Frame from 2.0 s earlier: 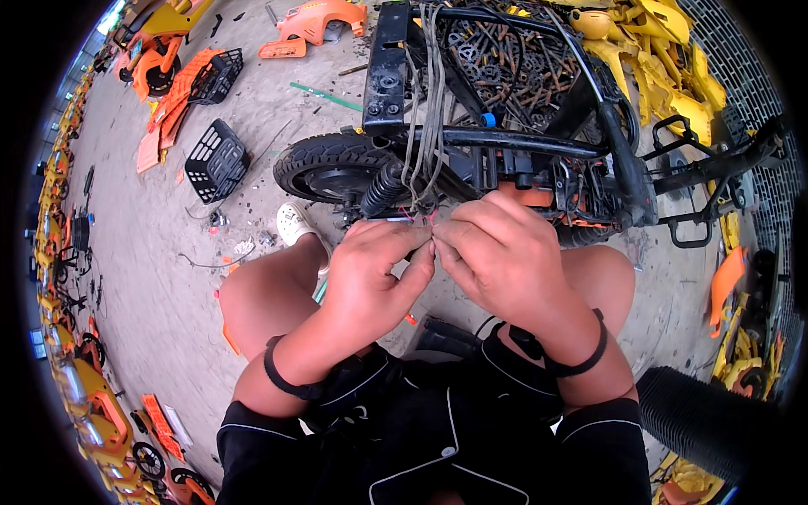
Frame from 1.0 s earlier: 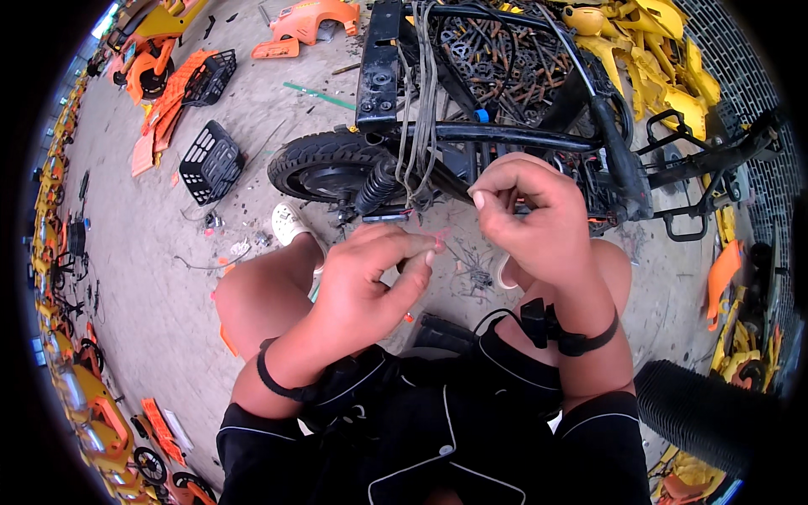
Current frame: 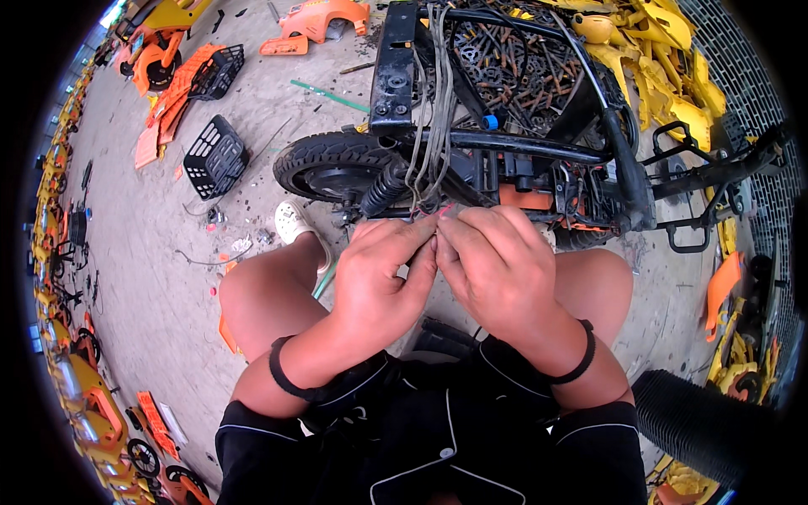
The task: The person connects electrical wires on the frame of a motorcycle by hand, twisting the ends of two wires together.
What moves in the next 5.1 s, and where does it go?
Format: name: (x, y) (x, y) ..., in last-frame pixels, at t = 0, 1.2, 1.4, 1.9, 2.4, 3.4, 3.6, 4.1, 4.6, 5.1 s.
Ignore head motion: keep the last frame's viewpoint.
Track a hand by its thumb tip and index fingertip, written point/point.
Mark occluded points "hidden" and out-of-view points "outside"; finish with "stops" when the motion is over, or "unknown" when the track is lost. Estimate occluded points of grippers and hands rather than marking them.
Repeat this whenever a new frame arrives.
thin red wire: (442, 212) (443, 225) (448, 226) (439, 228) (448, 238) (439, 210) (439, 212) (441, 233) (439, 219) (435, 228)
left hand: (427, 246)/(438, 219) (435, 244)/(447, 227) (435, 246)/(447, 234) (431, 248)/(434, 230) (439, 256)/(447, 241) (437, 238)/(443, 218) (433, 241)/(439, 225) (428, 249)/(436, 233) (436, 242)/(439, 223) (428, 244)/(435, 226)
right hand: (449, 247)/(450, 222) (462, 237)/(462, 217) (452, 243)/(440, 216) (455, 233)/(446, 221) (456, 229)/(460, 226) (449, 236)/(449, 215) (447, 242)/(447, 221) (448, 235)/(453, 221) (449, 238)/(449, 217) (450, 259)/(446, 233)

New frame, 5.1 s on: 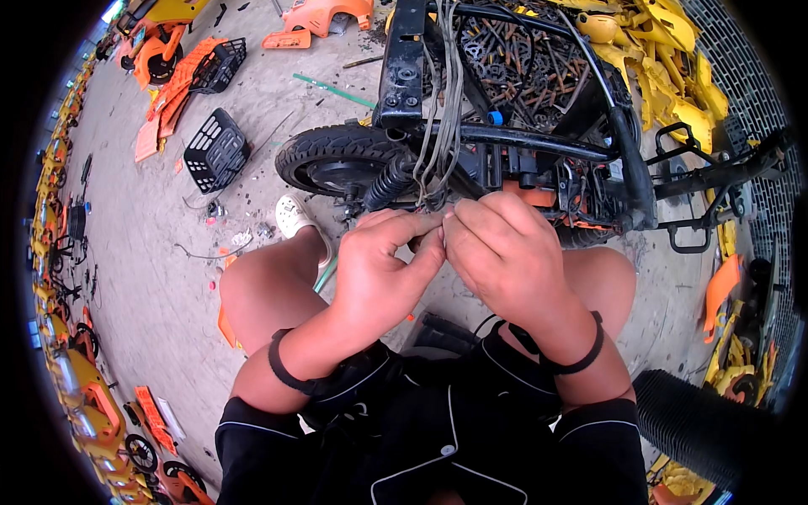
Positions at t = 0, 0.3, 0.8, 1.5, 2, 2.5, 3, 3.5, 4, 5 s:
thin red wire: (443, 222) (449, 223) (442, 213) (454, 226) (446, 213) (452, 212) (459, 220) (467, 228) (469, 232) (461, 238)
left hand: (436, 238)/(442, 220) (435, 241)/(442, 223) (438, 230)/(446, 223) (454, 253)/(469, 245) (445, 245)/(453, 232) (451, 246)/(454, 233) (448, 253)/(454, 240) (449, 254)/(458, 243) (455, 250)/(465, 237) (449, 260)/(452, 245)
right hand: (458, 253)/(454, 227) (454, 232)/(455, 221) (456, 204)/(443, 225) (451, 200)/(437, 210) (470, 202)/(472, 196) (468, 240)/(468, 224) (469, 250)/(474, 232) (475, 245)/(481, 236) (476, 246)/(479, 228) (464, 256)/(470, 238)

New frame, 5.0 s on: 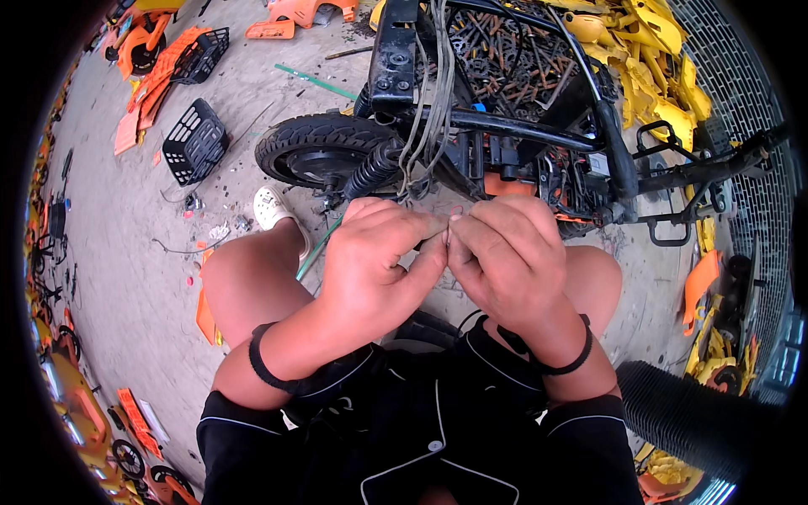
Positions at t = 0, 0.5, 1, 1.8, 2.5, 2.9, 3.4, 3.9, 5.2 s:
left hand: (436, 246)/(439, 231) (438, 240)/(450, 223) (442, 237)/(449, 223) (436, 243)/(449, 230) (443, 235)/(446, 221) (432, 243)/(439, 227) (435, 249)/(446, 233) (442, 227)/(451, 218) (449, 247)/(462, 246)
right hand: (452, 243)/(459, 223) (469, 227)/(473, 212) (463, 240)/(465, 215) (471, 223)/(476, 213) (457, 228)/(460, 213) (455, 232)/(465, 228) (466, 229)/(478, 222) (460, 224)/(449, 210) (461, 221)/(450, 207)

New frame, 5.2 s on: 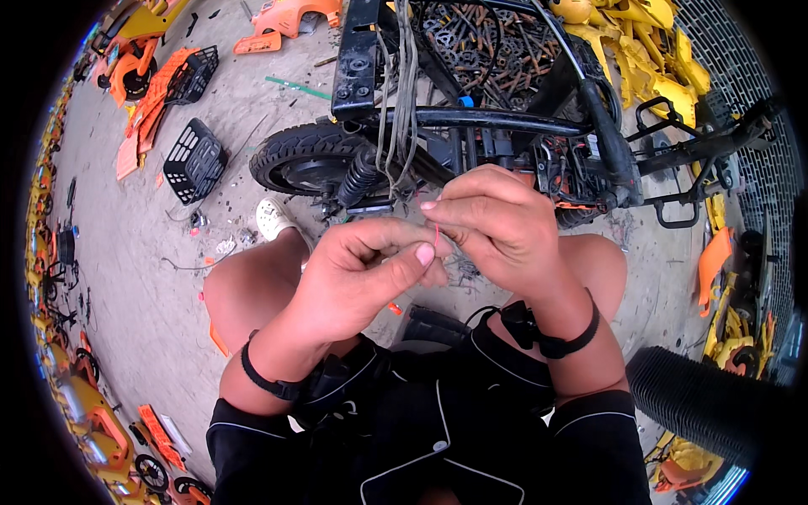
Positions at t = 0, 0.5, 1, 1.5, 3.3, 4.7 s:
thin red wire: (437, 230) (418, 216) (419, 211) (427, 206) (432, 236) (426, 234)
left hand: (427, 252)/(444, 249) (414, 241)/(423, 226) (411, 234)/(418, 218) (417, 230)/(419, 212) (416, 251)/(421, 238) (412, 248)/(416, 238)
right hand: (443, 222)/(426, 210) (412, 220)/(407, 205) (448, 216)/(443, 195) (442, 229)/(440, 205) (436, 245)/(440, 230) (433, 245)/(434, 230)

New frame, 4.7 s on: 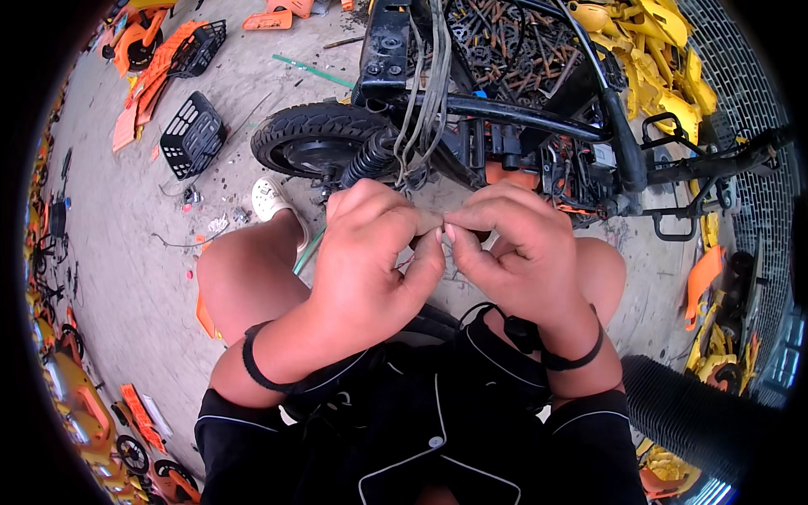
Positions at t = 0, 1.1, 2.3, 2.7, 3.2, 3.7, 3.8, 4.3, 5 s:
thin red wire: (443, 223) (450, 209) (451, 203) (449, 203) (455, 207) (461, 213) (462, 210) (456, 199) (454, 209)
left hand: (427, 236)/(432, 226) (439, 240)/(445, 221) (439, 232)/(445, 214) (436, 232)/(445, 211) (439, 234)/(449, 216) (440, 239)/(452, 220) (444, 238)/(453, 217) (440, 224)/(452, 206) (448, 223)/(462, 215)
right hand: (449, 235)/(453, 220) (459, 227)/(469, 216) (463, 223)/(464, 206) (463, 222)/(473, 212) (466, 222)/(477, 214) (477, 218)/(483, 209) (473, 222)/(476, 210) (467, 219)/(470, 203) (460, 222)/(444, 192)

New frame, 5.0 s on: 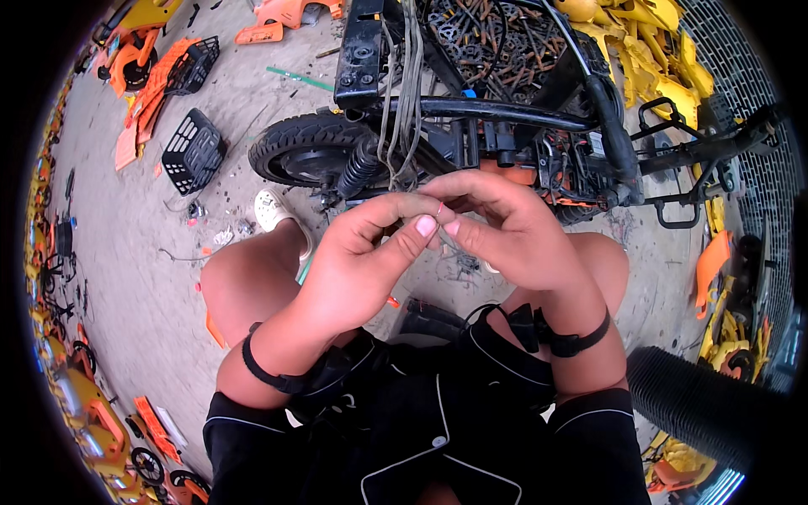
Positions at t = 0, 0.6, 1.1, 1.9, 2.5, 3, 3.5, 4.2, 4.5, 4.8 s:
thin red wire: (439, 211) (437, 206) (430, 205) (438, 211) (443, 224) (415, 188) (410, 185) (421, 204) (424, 205) (429, 207)
left hand: (433, 225)/(448, 217) (418, 218)/(438, 217) (410, 213)/(430, 215) (421, 224)/(432, 210) (425, 235)/(447, 234) (409, 211)/(424, 203) (413, 219)/(416, 201) (417, 227)/(415, 216) (414, 231)/(416, 213) (415, 230)/(421, 211)
right hand: (446, 223)/(429, 195) (440, 232)/(419, 198) (439, 219)/(433, 211) (455, 211)/(456, 207) (446, 202)/(439, 221) (433, 213)/(432, 194) (427, 215)/(423, 198) (432, 217)/(436, 209) stops

